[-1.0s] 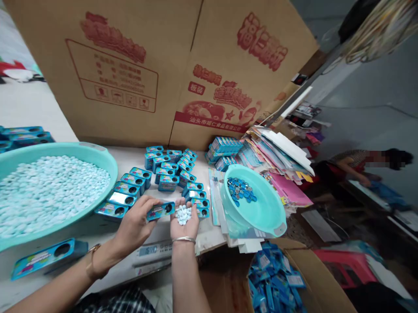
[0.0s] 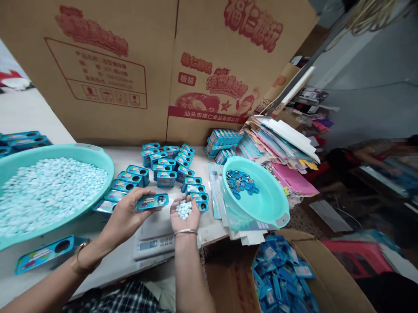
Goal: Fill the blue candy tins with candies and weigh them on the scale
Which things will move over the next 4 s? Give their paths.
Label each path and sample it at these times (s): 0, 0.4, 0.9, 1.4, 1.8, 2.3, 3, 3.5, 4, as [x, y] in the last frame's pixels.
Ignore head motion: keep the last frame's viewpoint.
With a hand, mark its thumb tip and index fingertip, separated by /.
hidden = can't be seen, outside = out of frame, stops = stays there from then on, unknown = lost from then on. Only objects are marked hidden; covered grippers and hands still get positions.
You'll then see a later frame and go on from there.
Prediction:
blue candy tin: [152, 202] [153, 210] [153, 210] [153, 210] [155, 209] [156, 203] [158, 194] [159, 203] [160, 209]
handful of pale blue candies: [184, 209] [199, 208] [193, 203] [191, 202] [186, 207] [183, 206] [179, 206] [188, 205] [201, 206]
left hand: [156, 206]/[155, 194] [136, 210]/[126, 184] [94, 224]/[94, 208] [132, 224]/[134, 203] [145, 215]/[154, 203] [125, 229]/[132, 213] [161, 212]/[180, 210] [158, 207]/[158, 195] [123, 215]/[114, 189]
right hand: [191, 194]/[187, 198] [206, 195]/[204, 197] [199, 189]/[197, 192] [197, 187]/[195, 191] [195, 191]/[192, 197] [96, 143]/[83, 146] [182, 189]/[180, 199] [193, 192]/[191, 196] [208, 192]/[205, 198]

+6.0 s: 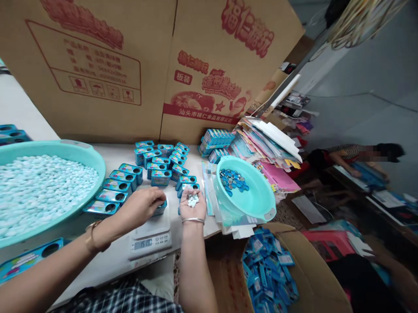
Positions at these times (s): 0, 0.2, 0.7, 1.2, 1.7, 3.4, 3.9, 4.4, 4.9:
blue candy tin: [159, 207] [159, 207] [159, 207] [160, 176] [160, 184] stops
blue candy tin: [31, 260] [31, 260] [31, 260] [31, 260] [39, 260] [142, 206] [153, 204] [150, 181] [133, 181]
handful of pale blue candies: [193, 200] [201, 204] [206, 205] [200, 206] [194, 202] [183, 200] [179, 204] [173, 204] [166, 203]
left hand: [164, 200]/[166, 202] [157, 183]/[159, 182] [150, 207]/[152, 191] [159, 184]/[168, 177] [51, 268]/[58, 239] [120, 223]/[120, 201] [144, 204]/[158, 196] [163, 204]/[168, 209] [158, 194]/[163, 197]
right hand: [195, 186]/[196, 193] [205, 190]/[206, 195] [209, 193]/[212, 198] [203, 193]/[206, 198] [197, 191]/[201, 194] [188, 185]/[186, 191] [187, 191]/[183, 195] unknown

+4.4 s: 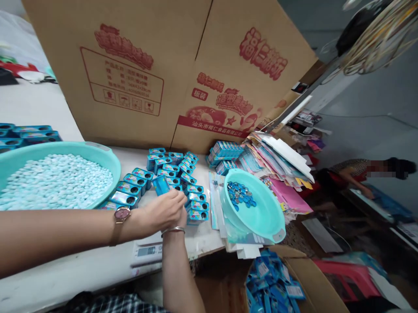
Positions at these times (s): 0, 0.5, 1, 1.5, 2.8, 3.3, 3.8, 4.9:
blue candy tin: [162, 187] [148, 186] [160, 213] [153, 213] [146, 183] [153, 185] stops
blue candy tin: hidden hidden hidden hidden hidden hidden [67, 115] [160, 211]
blue candy tin: hidden hidden hidden hidden hidden hidden [44, 94] [123, 241]
handful of pale blue candies: [180, 212] [174, 210] [200, 215] [203, 210] [208, 218] [207, 215] [206, 212] [218, 227]
left hand: [172, 211]/[176, 216] [169, 201]/[173, 204] [158, 219]/[165, 207] [115, 218]/[114, 197] [151, 190]/[155, 171] [28, 124]/[23, 112] [57, 111]/[54, 89] [118, 244]/[141, 229]

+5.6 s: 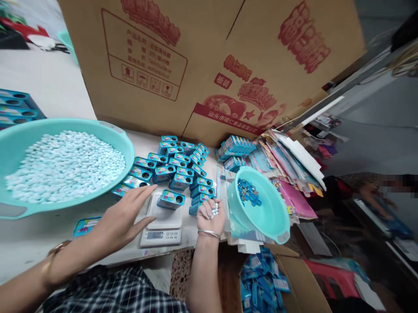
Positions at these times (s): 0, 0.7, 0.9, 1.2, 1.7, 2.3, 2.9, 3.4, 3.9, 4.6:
blue candy tin: [171, 200] [177, 178] [176, 179] [174, 179] [169, 177] [178, 198] [170, 202] [170, 202] [173, 200] [141, 150]
handful of pale blue candies: [214, 210] [186, 204] [185, 204] [184, 205] [182, 203] [194, 210] [221, 216] [217, 209] [211, 207] [219, 212]
left hand: [153, 215]/[157, 188] [183, 204]/[195, 206] [184, 203]/[192, 207] [183, 201]/[190, 204] [182, 198]/[191, 200] [175, 200]/[182, 191] [149, 194]/[142, 166] [107, 201]/[109, 186] [164, 211]/[179, 197] [152, 141]/[153, 138]
right hand: [219, 199]/[217, 203] [195, 192]/[189, 196] unknown

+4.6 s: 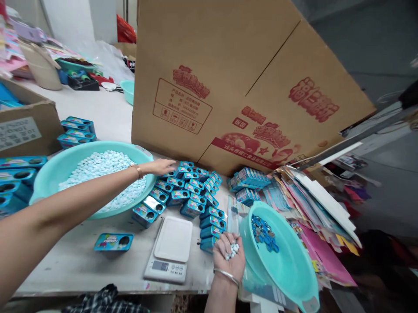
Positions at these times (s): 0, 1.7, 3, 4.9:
blue candy tin: [114, 243] [114, 243] [182, 230] [169, 167]
handful of pale blue candies: [232, 250] [221, 240] [214, 228] hidden
right hand: [238, 235]/[237, 239] [226, 226]/[225, 230] [223, 214]/[218, 219] unknown

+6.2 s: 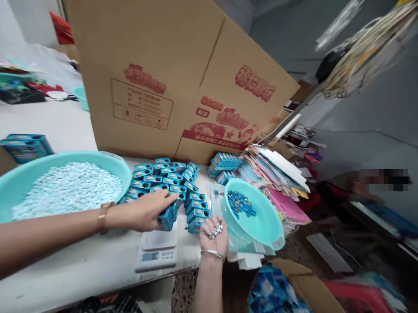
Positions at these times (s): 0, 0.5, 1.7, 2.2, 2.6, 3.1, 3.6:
blue candy tin: [163, 219] [145, 228] [104, 227] [104, 227] [104, 227] [104, 227] hidden
handful of pale blue candies: [216, 230] [218, 233] [184, 206] [204, 207] [214, 219] [196, 216] [186, 206]
left hand: [159, 219]/[180, 194] [129, 238]/[159, 210] [171, 220]/[174, 209] [156, 216]/[155, 196] [102, 226]/[105, 214] [162, 227]/[170, 207] [171, 220]/[175, 208]
right hand: [221, 217]/[219, 223] [222, 219]/[221, 225] [195, 193]/[190, 198] [206, 196]/[206, 202] [217, 207]/[218, 212] [204, 201]/[201, 206] [196, 193]/[191, 198]

